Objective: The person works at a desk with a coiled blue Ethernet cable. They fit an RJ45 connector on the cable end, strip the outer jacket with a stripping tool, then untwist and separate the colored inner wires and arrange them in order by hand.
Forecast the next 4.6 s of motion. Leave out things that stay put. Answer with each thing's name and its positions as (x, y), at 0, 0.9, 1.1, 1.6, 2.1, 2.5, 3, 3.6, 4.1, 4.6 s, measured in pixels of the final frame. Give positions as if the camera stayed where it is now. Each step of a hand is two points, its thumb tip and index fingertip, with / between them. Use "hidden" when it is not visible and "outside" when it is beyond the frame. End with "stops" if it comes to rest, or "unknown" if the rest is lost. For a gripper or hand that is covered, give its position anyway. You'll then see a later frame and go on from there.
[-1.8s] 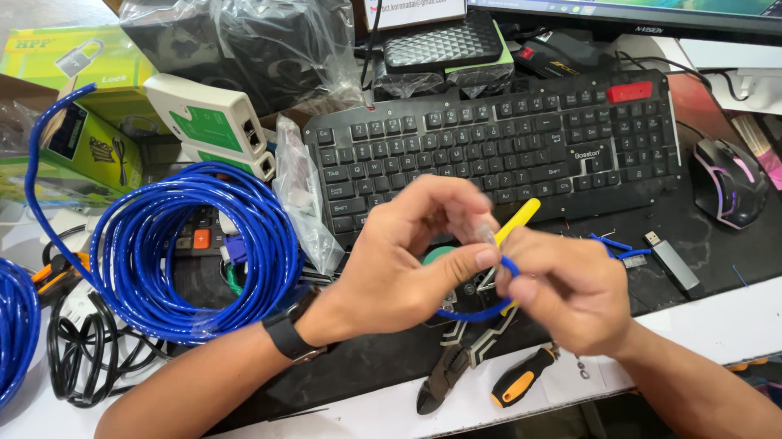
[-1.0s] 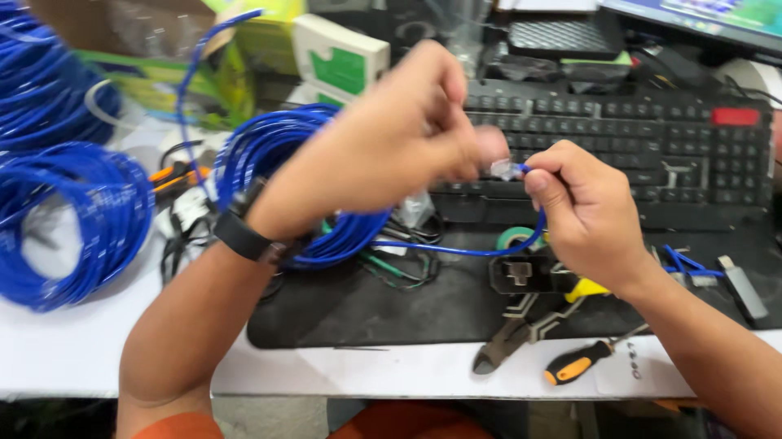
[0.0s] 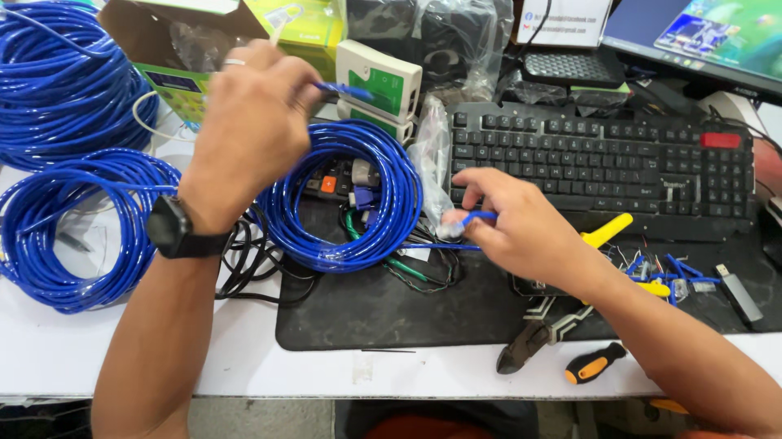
coiled blue Ethernet cable: (340, 195) (368, 195) (371, 204) (368, 134) (356, 223) (344, 214) (369, 231) (392, 199) (390, 272) (383, 243)
left hand: (314, 95)/(309, 84) (348, 150)/(346, 117) (349, 166)/(342, 127) (402, 178)/(402, 198) (448, 268)/(450, 299) (436, 278)/(434, 266) (441, 326)/(446, 299) (507, 297)/(498, 276) (511, 244)/(519, 225) (368, 205)/(426, 109)
right hand: (451, 218)/(458, 182) (545, 193)/(515, 203) (543, 204)/(510, 208) (520, 196)/(455, 200) (486, 146)/(414, 146) (396, 201)/(363, 143) (417, 213)/(403, 156) (530, 212)/(516, 191) (522, 271)/(519, 263) (511, 250)/(506, 239)

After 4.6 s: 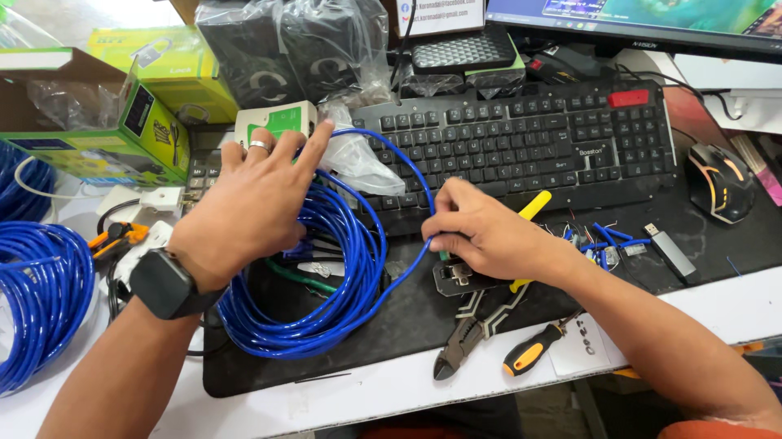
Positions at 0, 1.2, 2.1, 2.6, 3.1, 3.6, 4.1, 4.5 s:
coiled blue Ethernet cable: (303, 268) (255, 264) (269, 265) (269, 257) (278, 249) (277, 244) stops
yellow-handled crimping tool: (486, 271) (486, 271) (486, 271) (486, 271) (502, 267) (539, 171) (536, 164) (533, 170)
left hand: (287, 230)/(319, 125) (217, 226)/(158, 172) (477, 205)/(473, 203) (479, 205)/(460, 211) (471, 187)/(463, 191) (455, 171)/(444, 168) (459, 183)/(465, 161) (466, 194)/(472, 169)
right hand: (435, 250)/(429, 239) (496, 211)/(493, 208) (546, 199)/(538, 191) (525, 245)/(510, 200) (545, 296)/(501, 225) (575, 212)/(526, 176) (570, 212)/(502, 180) (558, 213)/(498, 191)

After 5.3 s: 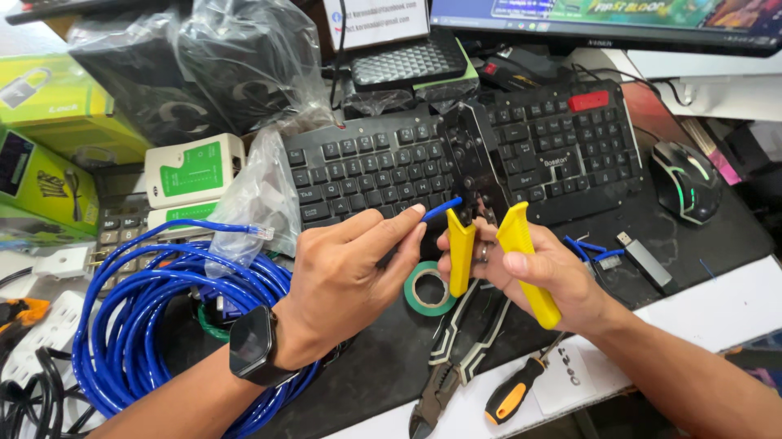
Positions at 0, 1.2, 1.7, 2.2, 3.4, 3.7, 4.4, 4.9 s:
yellow-handled crimping tool: (486, 204) (476, 211) (473, 252) (455, 249) stops
left hand: (420, 234)/(421, 210) (427, 243)/(433, 219) (447, 256)/(447, 236) (440, 258)/(449, 237) (435, 252)/(454, 236) (434, 254)/(453, 237) (433, 256)/(449, 237) (435, 266)/(448, 245)
right hand: (515, 260)/(454, 228) (515, 260)/(450, 227) (468, 319)/(475, 203) (452, 321)/(458, 202) (453, 317)/(452, 215) (452, 315)/(452, 216) (455, 307)/(455, 220) (460, 308)/(465, 229)

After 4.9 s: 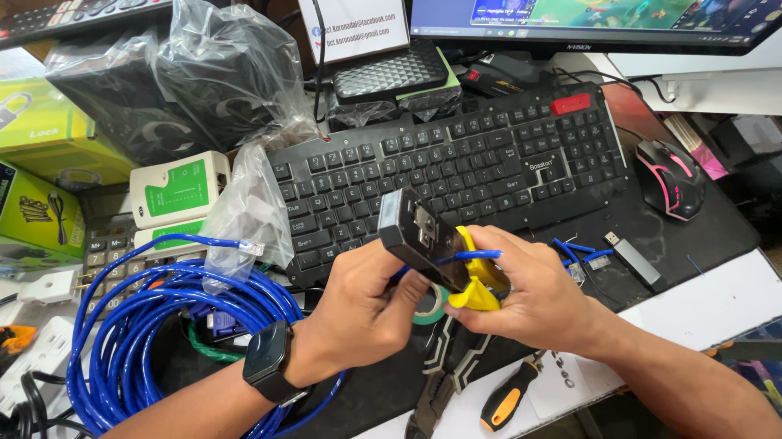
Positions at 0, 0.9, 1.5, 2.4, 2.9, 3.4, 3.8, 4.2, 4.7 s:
yellow-handled crimping tool: (442, 259) (441, 273) (444, 289) (470, 313) (437, 345) (433, 338) (438, 334) stops
left hand: (426, 271)/(439, 250) (404, 286)/(431, 277) (410, 305)/(428, 284) (395, 214)/(393, 201) (402, 227)/(405, 211) (421, 242)/(419, 229) (431, 266)/(433, 255) (436, 285)/(441, 280) (432, 285)/(445, 280)
right hand: (454, 312)/(455, 233) (465, 313)/(457, 235) (475, 323)/(459, 248) (507, 354)/(463, 262) (483, 374)/(425, 304) (470, 369)/(425, 308) (473, 272)/(480, 264) (475, 260)/(465, 271) (466, 242)/(467, 266)

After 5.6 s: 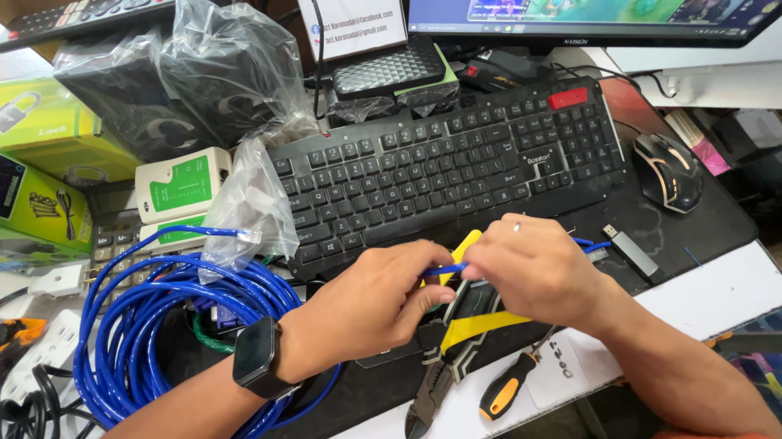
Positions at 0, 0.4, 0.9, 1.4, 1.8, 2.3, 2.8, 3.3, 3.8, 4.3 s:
left hand: (444, 297)/(444, 271) (424, 285)/(446, 271) (427, 262)/(441, 248) (475, 335)/(458, 300) (470, 314)/(464, 324) (439, 294)/(448, 282) (473, 320)/(467, 326) (469, 308)/(462, 311) (467, 325)/(455, 333) (447, 279)/(451, 277)
right hand: (465, 272)/(476, 265) (476, 272)/(481, 296) (493, 229)/(456, 211) (487, 266)/(467, 284) (472, 299)/(479, 314) (480, 276)/(464, 280) (490, 290)/(482, 315) (479, 284)/(467, 303) (470, 299)/(477, 324) (469, 268)/(449, 268)

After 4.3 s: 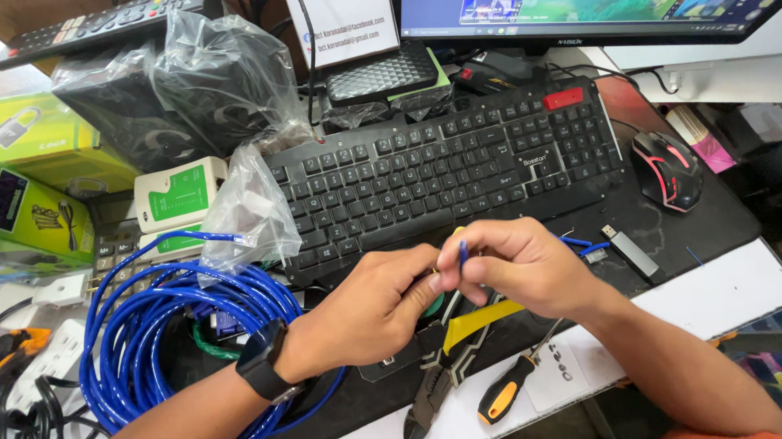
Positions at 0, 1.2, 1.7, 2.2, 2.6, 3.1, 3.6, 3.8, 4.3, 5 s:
short blue cable jacket piece: hidden hidden hidden hidden (472, 225) (431, 203) hidden hidden hidden hidden
left hand: (445, 280)/(449, 277) (477, 328)/(437, 324) (477, 356)/(436, 351) (462, 328)/(453, 334) (434, 255)/(435, 267) (417, 239)/(429, 258) (450, 268)/(445, 269) (444, 257)/(445, 260) (382, 221)/(398, 191) (416, 252)/(407, 177)
right hand: (468, 268)/(448, 268) (475, 286)/(470, 310) (482, 330)/(485, 346) (472, 307)/(474, 322) (486, 230)/(467, 223) (446, 254)/(434, 212) (457, 262)/(449, 252) (459, 260)/(448, 249) (476, 251)/(479, 245) (480, 258)/(487, 245)

